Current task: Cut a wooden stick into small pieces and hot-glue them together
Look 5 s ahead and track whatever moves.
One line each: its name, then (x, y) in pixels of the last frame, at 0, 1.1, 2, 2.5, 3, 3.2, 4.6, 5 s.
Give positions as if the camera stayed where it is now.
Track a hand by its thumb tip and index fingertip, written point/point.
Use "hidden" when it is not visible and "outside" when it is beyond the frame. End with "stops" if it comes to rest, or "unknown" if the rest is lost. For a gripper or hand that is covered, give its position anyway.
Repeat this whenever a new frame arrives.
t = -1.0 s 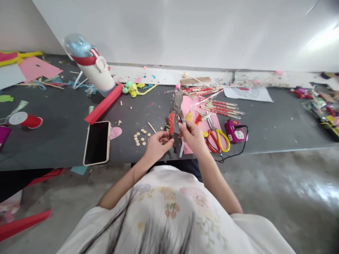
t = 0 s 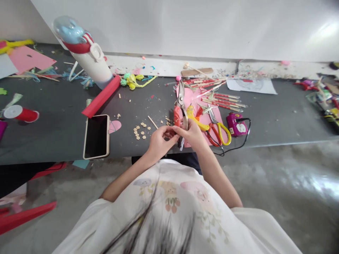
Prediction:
red-handled pruning shears: (181, 111) (196, 126) (192, 128) (191, 114) (188, 116) (189, 117) (188, 120) (186, 129)
thin wooden stick: (153, 123) (156, 126) (171, 109) (180, 118) (181, 118) (182, 118) (180, 123) (170, 108)
left hand: (178, 135)/(176, 131) (160, 131)/(159, 134) (172, 109)/(173, 110) (190, 123)/(186, 125) (187, 126)/(179, 130) (188, 127)/(180, 131) (186, 128)/(183, 132) (169, 111)/(173, 113)
right hand: (173, 126)/(179, 125) (195, 142)/(203, 142) (191, 144)/(198, 142) (186, 131)/(192, 127) (186, 132)/(191, 128) (188, 132)/(192, 130) (190, 135)/(193, 131) (189, 146)/(193, 140)

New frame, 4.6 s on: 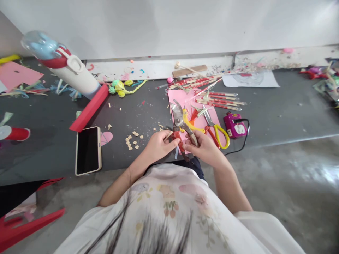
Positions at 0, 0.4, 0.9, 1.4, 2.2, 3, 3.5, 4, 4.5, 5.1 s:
red-handled pruning shears: (180, 128) (178, 138) (177, 142) (179, 137) (181, 128) (176, 140) (174, 142) stops
thin wooden stick: (168, 137) (156, 121) (157, 123) (158, 124) (163, 133) (159, 122) (159, 125) (157, 128) stops
left hand: (178, 138)/(175, 141) (157, 122)/(163, 123) (159, 123)/(163, 128) (161, 126)/(165, 129) (177, 142)/(170, 129) (161, 122)/(164, 126) (162, 126)/(163, 132) (161, 127)/(161, 134) (162, 130)/(166, 134) (164, 130)/(165, 132)
right hand: (182, 145)/(186, 139) (182, 157)/(187, 149) (182, 167)/(184, 152) unknown

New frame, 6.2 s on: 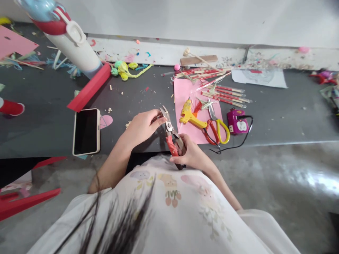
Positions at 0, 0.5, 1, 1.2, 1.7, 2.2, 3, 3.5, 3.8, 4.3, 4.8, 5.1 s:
red-handled pruning shears: (171, 133) (171, 133) (171, 133) (171, 133) (170, 131) (168, 132) (168, 132) (169, 135) (168, 137) (168, 134) (175, 121) (174, 113)
thin wooden stick: (158, 118) (157, 118) (158, 115) (158, 114) (160, 113) (159, 113) (160, 112) (156, 114) (155, 116) (155, 114) (156, 101) (156, 91)
left hand: (167, 118)/(164, 121) (167, 118)/(163, 121) (168, 117)/(162, 120) (168, 116)/(162, 120) (167, 114)/(162, 119) (169, 117)/(161, 119) (161, 112)/(160, 119) (160, 114)/(157, 126) (160, 116)/(154, 128) (160, 114)/(155, 125) (163, 119)/(161, 120) (185, 143)/(177, 121)
right hand: (169, 160)/(176, 139) (170, 155)/(177, 146) (170, 155)/(172, 147) (170, 155)/(173, 148) (169, 151)/(172, 147) (166, 154)/(169, 147) (167, 152)/(173, 148) (169, 157)/(176, 145) (169, 159)/(175, 145) (167, 156)/(173, 148) (171, 137)/(171, 137) (169, 128)/(168, 132)

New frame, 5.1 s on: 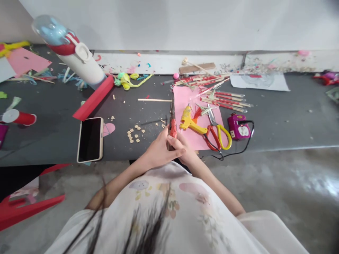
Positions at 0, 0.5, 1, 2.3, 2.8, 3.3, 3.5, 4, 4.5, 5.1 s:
red-handled pruning shears: (173, 120) (166, 122) (164, 123) (169, 133) (168, 143) (167, 144) (168, 144) (168, 143) (167, 141) (170, 138)
thin wooden stick: (155, 100) (149, 104) (147, 106) (150, 121) (145, 129) (145, 129) (146, 130) (145, 126) (148, 123) (152, 124)
left hand: (184, 150)/(177, 127) (178, 147)/(171, 138) (176, 147)/(169, 138) (152, 123)/(154, 120) (148, 130)/(157, 130) (147, 131)/(154, 132) (149, 131)/(156, 133) (155, 128)/(160, 132) (156, 123)/(158, 130) (151, 125)/(153, 131)
right hand: (168, 135)/(167, 138) (163, 134)/(163, 141) (161, 134)/(162, 142) (176, 153)/(179, 139) (177, 159)/(180, 145) (174, 163)/(176, 146) (175, 162)/(178, 147) (171, 164)/(177, 152) (168, 161)/(179, 155) (170, 159)/(177, 146)

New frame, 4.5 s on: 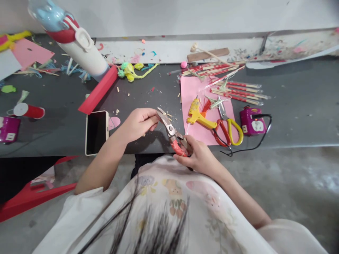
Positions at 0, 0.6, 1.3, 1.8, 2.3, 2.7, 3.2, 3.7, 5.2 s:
red-handled pruning shears: (173, 135) (177, 133) (176, 136) (172, 134) (171, 133) (170, 133) (171, 132) (171, 132) (173, 125)
left hand: (162, 117)/(164, 124) (157, 118)/(159, 125) (162, 118)/(160, 128) (154, 118)/(158, 117) (150, 117)/(156, 113) (148, 118)/(155, 114) (149, 118)/(157, 116) (153, 117)/(157, 119) (154, 121)/(154, 108)
right hand: (175, 156)/(186, 150) (177, 154)/(184, 141) (177, 157)/(185, 149) (170, 160)/(175, 141) (171, 156)/(175, 141) (171, 155)/(176, 146) (172, 156)/(178, 146) (173, 158)/(178, 148) (172, 148)/(179, 143)

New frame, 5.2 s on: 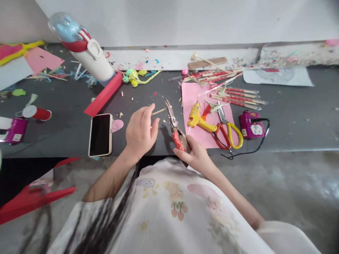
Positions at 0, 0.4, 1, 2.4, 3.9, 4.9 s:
red-handled pruning shears: (175, 128) (177, 122) (173, 120) (169, 118) (175, 138) (174, 139)
thin wooden stick: (156, 113) (155, 98) (154, 99) (152, 102) (151, 121) (154, 119)
left hand: (157, 123)/(157, 111) (189, 149)/(181, 124) (189, 152)/(179, 126) (186, 147)/(177, 134) (154, 122)/(158, 126) (157, 119)/(156, 130)
right hand: (174, 149)/(181, 145) (172, 137)/(173, 138) (172, 135)/(170, 139) (170, 133)/(170, 142) (180, 161)/(187, 141) (177, 162)/(185, 155)

